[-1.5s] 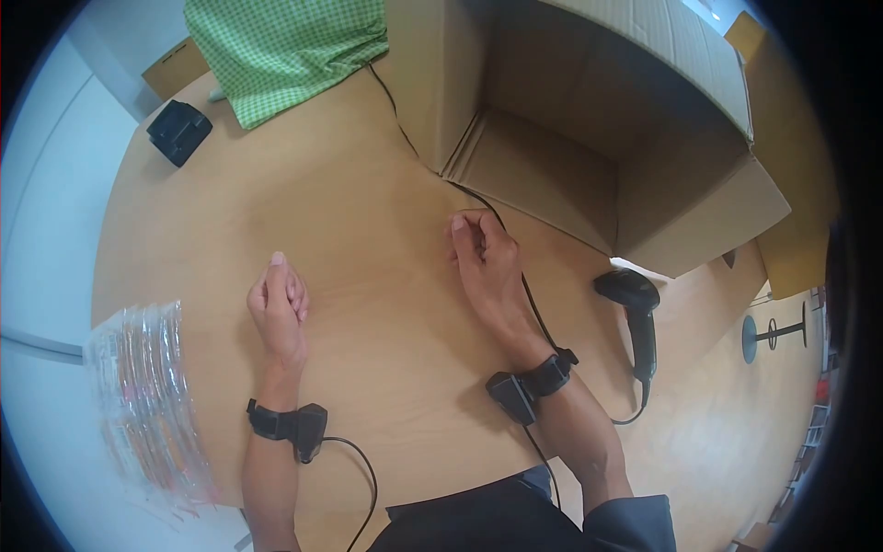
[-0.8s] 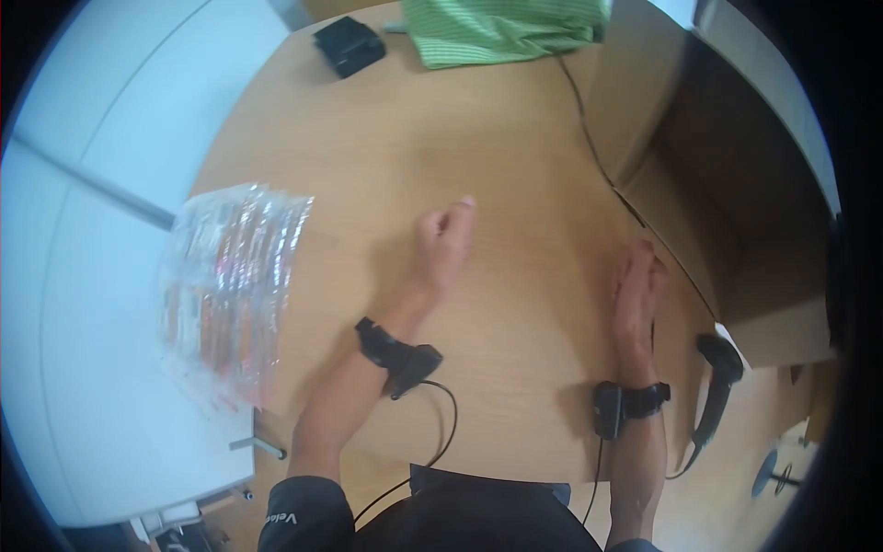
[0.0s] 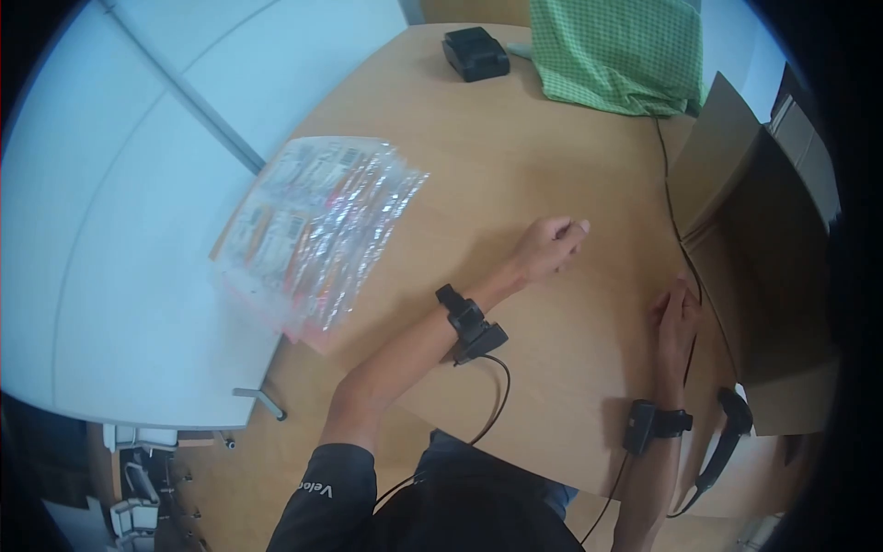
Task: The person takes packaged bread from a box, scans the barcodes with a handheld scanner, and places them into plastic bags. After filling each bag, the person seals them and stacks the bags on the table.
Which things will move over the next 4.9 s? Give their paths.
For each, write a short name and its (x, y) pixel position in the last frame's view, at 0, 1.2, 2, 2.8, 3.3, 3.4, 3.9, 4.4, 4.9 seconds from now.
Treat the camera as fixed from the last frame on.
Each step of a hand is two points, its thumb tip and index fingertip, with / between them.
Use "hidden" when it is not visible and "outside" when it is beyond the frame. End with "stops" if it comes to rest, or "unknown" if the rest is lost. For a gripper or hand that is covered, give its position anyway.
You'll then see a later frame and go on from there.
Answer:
clear plastic bag: (290, 224) (515, 348) (554, 350) (562, 356) (562, 356) (562, 356) (562, 356) (580, 357) (591, 364)
wrapped bread with barcode label: hidden hidden (603, 327) (622, 356) (602, 416) (605, 433) (716, 252) (707, 244) (707, 244)
wrapped bread with barcode label: hidden (535, 415) (596, 419) (596, 419) (596, 419) (598, 446) (709, 259) hidden hidden
wrapped bread with barcode label: hidden (519, 291) (546, 309) stops
wrapped bread with barcode label: hidden (470, 348) (525, 397) stops
left hand: (584, 226)/(567, 247) (632, 347)/(619, 327) (536, 445)/(557, 366) (530, 440)/(552, 358) (527, 440)/(553, 363) (526, 440)/(553, 364) (530, 441)/(554, 366) (513, 439)/(533, 351) (504, 435)/(518, 338)
right hand: (684, 274)/(663, 313) (597, 389)/(627, 333) (645, 359)/(647, 354) (657, 345)/(654, 335) (611, 416)/(613, 389) (619, 433)/(625, 406) (734, 261)/(728, 268) (655, 378)/(662, 375) (682, 358)/(676, 349)

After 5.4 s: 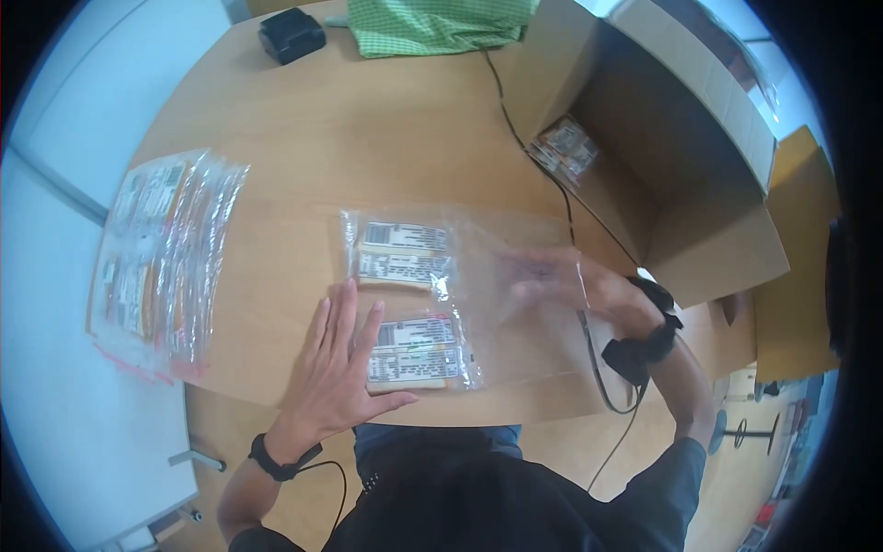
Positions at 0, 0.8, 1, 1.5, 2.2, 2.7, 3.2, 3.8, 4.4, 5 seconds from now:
clear plastic bag: (462, 297) (464, 283) (474, 288) (465, 267) (431, 154) (411, 148) stops
clear plastic bag with red strip: (145, 255) (145, 255) (145, 255) (145, 255) (145, 255) (147, 250) (154, 261) (408, 297) (411, 304) (411, 304)
wrapped bread with barcode label: (404, 255) (417, 332) (426, 332) (507, 308) (583, 144) stops
wrapped bread with barcode label: (411, 352) (411, 352) (426, 358) (511, 333) (574, 159) hidden hidden hidden hidden hidden
wrapped bread with barcode label: hidden hidden hidden hidden hidden hidden hidden (449, 249) (472, 294) (636, 186)
wrapped bread with barcode label: hidden hidden hidden hidden hidden hidden hidden (493, 340) (493, 340) (631, 196)
left hand: (412, 398)/(374, 299) (413, 388)/(368, 295) (411, 389)/(371, 296) (358, 230)/(359, 237) (407, 205)/(381, 155) (199, 282)/(170, 257) (201, 302)/(175, 312) (413, 403)/(391, 310) unknown
right hand: (518, 287)/(505, 262) (461, 318)/(452, 278) (443, 328)/(443, 292) (539, 305)/(537, 287) (599, 152)/(597, 165) (607, 320)/(607, 274) (504, 428)/(487, 397) (486, 282)/(472, 237) (494, 314)/(483, 301) (644, 194)/(635, 196)

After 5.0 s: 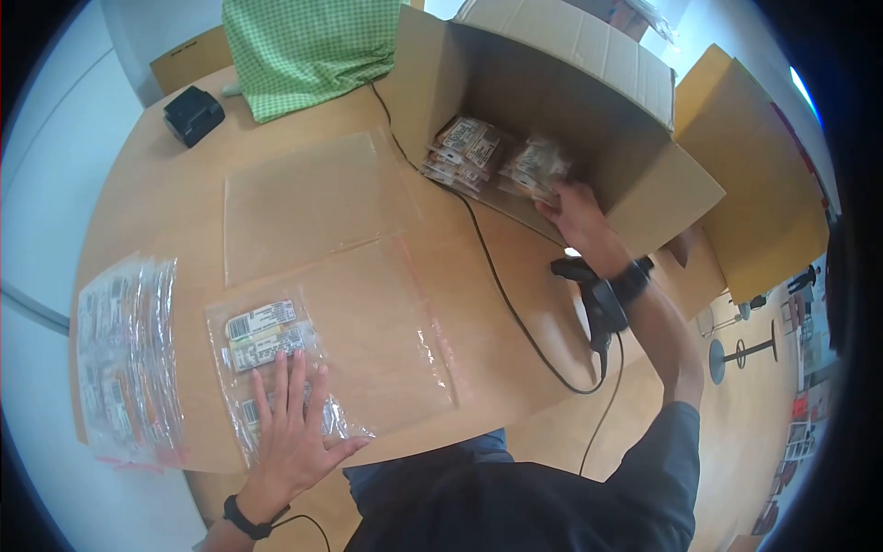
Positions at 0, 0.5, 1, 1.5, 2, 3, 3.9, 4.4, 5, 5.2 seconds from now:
clear plastic bag with red strip: (338, 356) (338, 356) (348, 340) (348, 347) (350, 344) (360, 346) (358, 348) (360, 341) (370, 333) (379, 356)
wrapped bread with barcode label: (537, 168) (521, 181) stops
wrapped bread with barcode label: (268, 335) (268, 335) (268, 335) (268, 335) (277, 355) (297, 355) (308, 380) (313, 383) (312, 337) (317, 362)
wrapped bread with barcode label: (290, 421) (290, 421) (290, 421) (290, 421) (290, 421) (290, 421) (290, 421) (325, 416) (295, 381) (312, 401)
left hand: (364, 442)/(317, 368) (370, 438)/(323, 367) (343, 453)/(282, 369) unknown
right hand: (544, 174)/(537, 179) (485, 241)/(482, 226) (431, 283)/(420, 275) (326, 313)/(318, 279) (328, 350)/(320, 314) (310, 354)/(325, 331) (314, 379)/(315, 353) (330, 406)/(314, 355) (326, 377)/(328, 317) (328, 394)/(318, 339)

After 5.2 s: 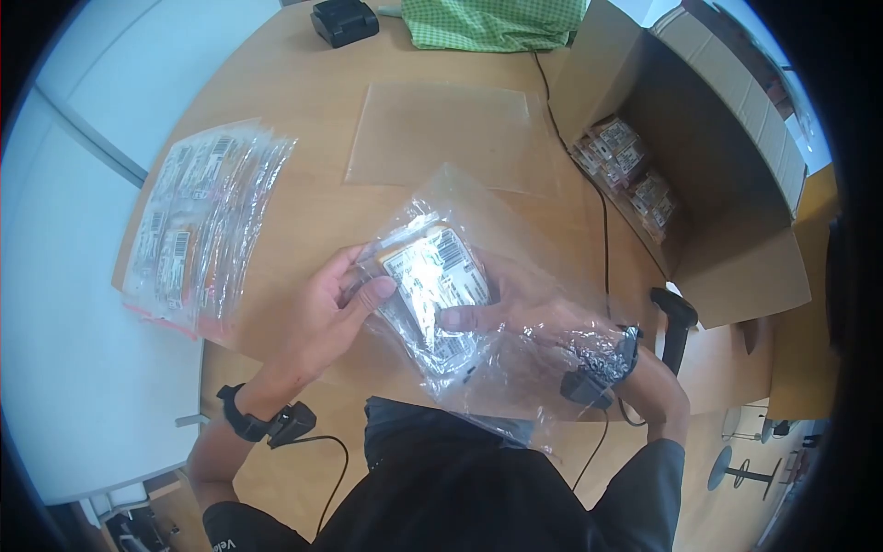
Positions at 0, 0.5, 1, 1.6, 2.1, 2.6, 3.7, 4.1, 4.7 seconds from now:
clear plastic bag with red strip: (483, 304) (465, 322) (393, 279) (423, 291) (442, 306) (463, 313) (423, 284) stops
clear plastic bag with red strip: (186, 221) (186, 221) (186, 221) (186, 221) (186, 221) (186, 221) (186, 221) (195, 216) (230, 235)
wrapped bread with barcode label: (436, 283) (434, 289) (518, 329) (663, 192) (654, 196) stops
wrapped bread with barcode label: (411, 320) (408, 320) (520, 345) (654, 204) hidden hidden hidden hidden hidden
wrapped bread with barcode label: hidden hidden hidden hidden hidden hidden (143, 243) (147, 244) (192, 286)
wrapped bread with barcode label: hidden hidden hidden hidden hidden hidden (176, 255) (180, 240) (249, 254)
wrapped bread with barcode label: hidden hidden hidden hidden hidden hidden (203, 161) (204, 160) (232, 166)
wrapped bread with barcode label: hidden hidden hidden hidden hidden hidden (164, 171) (163, 174) (175, 201)
left hand: (387, 279)/(380, 245) (361, 299)/(377, 270) (288, 251)/(303, 223) (327, 293)/(293, 253) (324, 299)/(315, 266) (293, 301)/(284, 267) (202, 300)/(186, 284) (204, 270)/(195, 270) (296, 280)/(282, 273)
right hand: (440, 318)/(436, 262) (440, 333)/(420, 285) (532, 363)/(513, 319) (668, 222)/(667, 194) (662, 226)/(664, 208) (523, 360)/(499, 329) (531, 390)/(534, 354) stops

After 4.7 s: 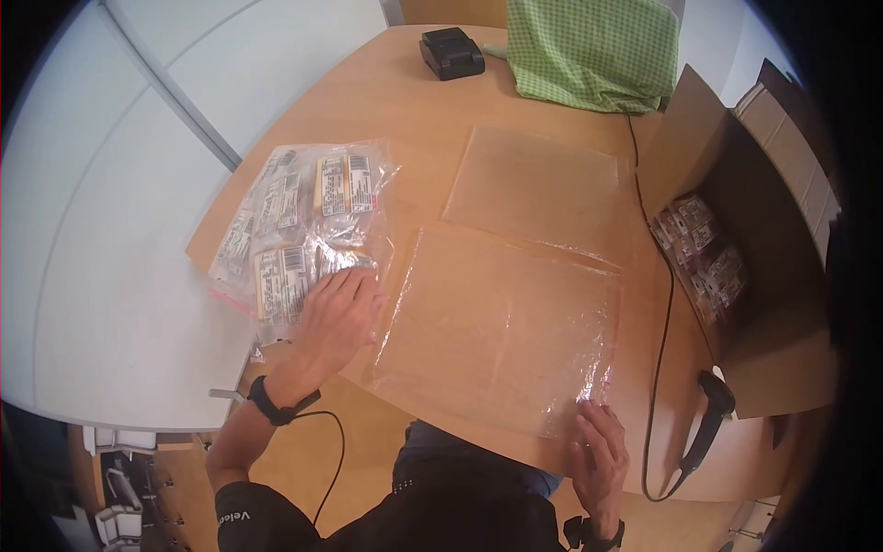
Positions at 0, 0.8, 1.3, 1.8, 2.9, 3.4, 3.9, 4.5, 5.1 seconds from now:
clear plastic bag with red strip: (497, 335) (497, 335) (497, 335) (497, 335) (497, 335) (497, 335) (497, 335) (528, 332) (545, 333)
clear plastic bag with red strip: (320, 241) (325, 245) (328, 246) (330, 247) (337, 257) (337, 269) (342, 255) (369, 267) (369, 267)
wrapped bread with barcode label: (280, 283) (293, 279) (294, 277) (297, 274) (318, 329) (338, 350) (342, 305) (378, 295) (450, 379)
wrapped bread with barcode label: (345, 269) (351, 298) (351, 298) (351, 298) (351, 298) (351, 298) (365, 312) (403, 306) (481, 370)
wrapped bread with barcode label: (344, 185) (410, 211) stops
wrapped bread with barcode label: (280, 201) (346, 195) stops
left hand: (381, 302)/(369, 292) (323, 302)/(285, 242) (316, 297)/(282, 234) (315, 288)/(285, 231) (401, 379)/(389, 346) (308, 369)/(318, 370) (330, 333)/(318, 313) (373, 313)/(367, 300) (401, 404)/(412, 343)

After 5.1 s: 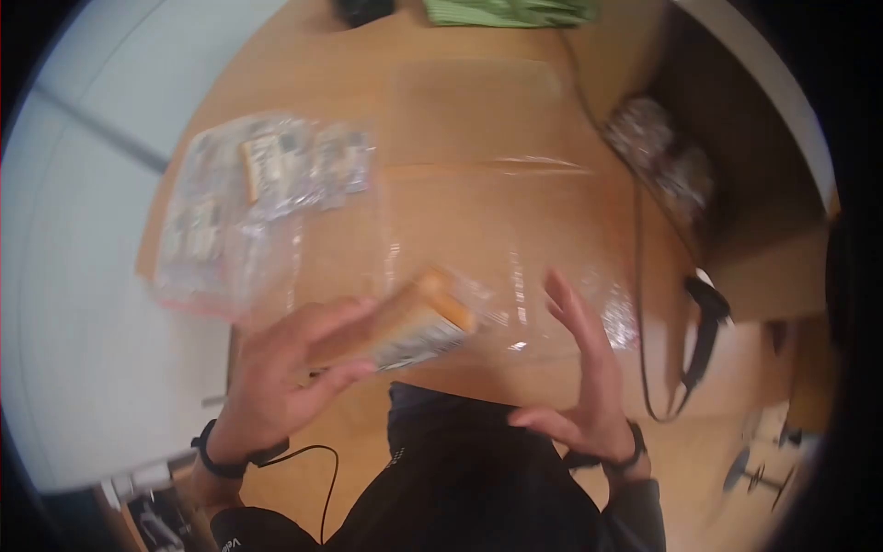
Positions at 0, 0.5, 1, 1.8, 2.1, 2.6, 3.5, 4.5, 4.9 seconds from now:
clear plastic bag with red strip: (504, 262) (504, 262) (504, 262) (504, 262) (514, 264) (533, 287) (543, 288) (524, 261) (517, 255)
wrapped bread with barcode label: (407, 328) (552, 312) (530, 302) (675, 314) (693, 348) (677, 381) (586, 443) (476, 237) (451, 210)
wrapped bread with barcode label: (407, 310) (595, 344) (560, 314) (650, 311) (669, 339) (655, 372) hidden hidden hidden
left hand: (363, 369)/(355, 297) (529, 335)/(508, 242) (514, 294)/(516, 248) (578, 348)/(566, 313) (595, 331)/(594, 316) (596, 376)/(579, 349) (601, 401)/(616, 385) (552, 431)/(554, 384) (531, 425)/(544, 369)
right hand: (511, 403)/(555, 300) (552, 335)/(575, 284) (560, 318)/(566, 269) (685, 322)/(666, 300) (702, 371)/(691, 344) (686, 392)/(675, 368) (610, 419)/(606, 398) (538, 309)/(516, 249) (491, 279)/(464, 222)

